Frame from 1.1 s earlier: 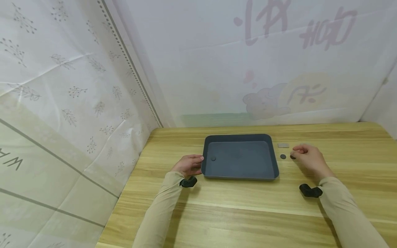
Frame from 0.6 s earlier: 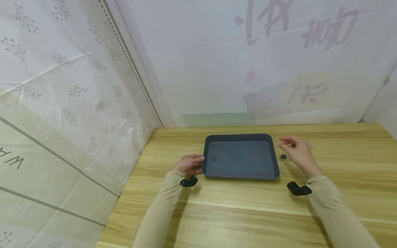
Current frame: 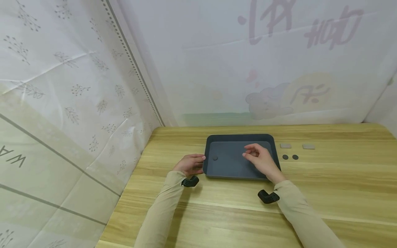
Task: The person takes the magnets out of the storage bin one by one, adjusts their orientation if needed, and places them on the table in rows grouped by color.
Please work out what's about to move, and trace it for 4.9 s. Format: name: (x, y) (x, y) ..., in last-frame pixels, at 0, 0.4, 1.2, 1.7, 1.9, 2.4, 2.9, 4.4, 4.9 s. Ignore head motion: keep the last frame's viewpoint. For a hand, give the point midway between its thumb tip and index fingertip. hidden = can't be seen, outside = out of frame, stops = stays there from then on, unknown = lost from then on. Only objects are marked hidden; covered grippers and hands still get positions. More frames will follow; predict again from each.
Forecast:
right hand: (240, 151) (227, 155) (213, 161) (210, 160) (210, 161) (209, 162) (209, 163) (211, 166) (212, 164)

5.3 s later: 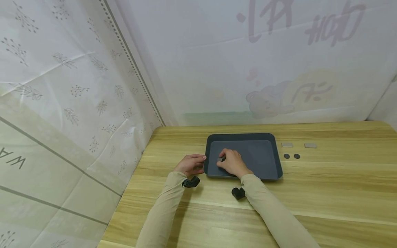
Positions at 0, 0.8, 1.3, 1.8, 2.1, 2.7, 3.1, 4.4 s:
round dark gray magnet: (220, 160) (221, 156) (221, 156) (226, 157) (230, 156) (237, 157) (241, 156) (260, 151)
right hand: (213, 161) (214, 158) (214, 158) (219, 158) (223, 158) (231, 158) (235, 158) (254, 152)

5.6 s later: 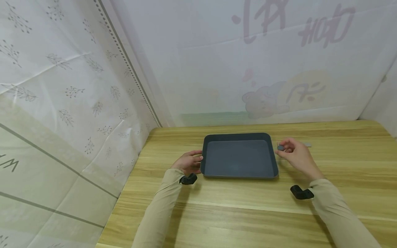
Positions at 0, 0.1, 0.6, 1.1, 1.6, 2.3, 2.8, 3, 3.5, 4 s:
round dark gray magnet: (280, 148) (282, 147) (286, 147) (290, 147) (295, 149) (303, 151) (307, 153) stops
right hand: (274, 149) (276, 149) (281, 148) (284, 148) (289, 149) (297, 150) (301, 152) stops

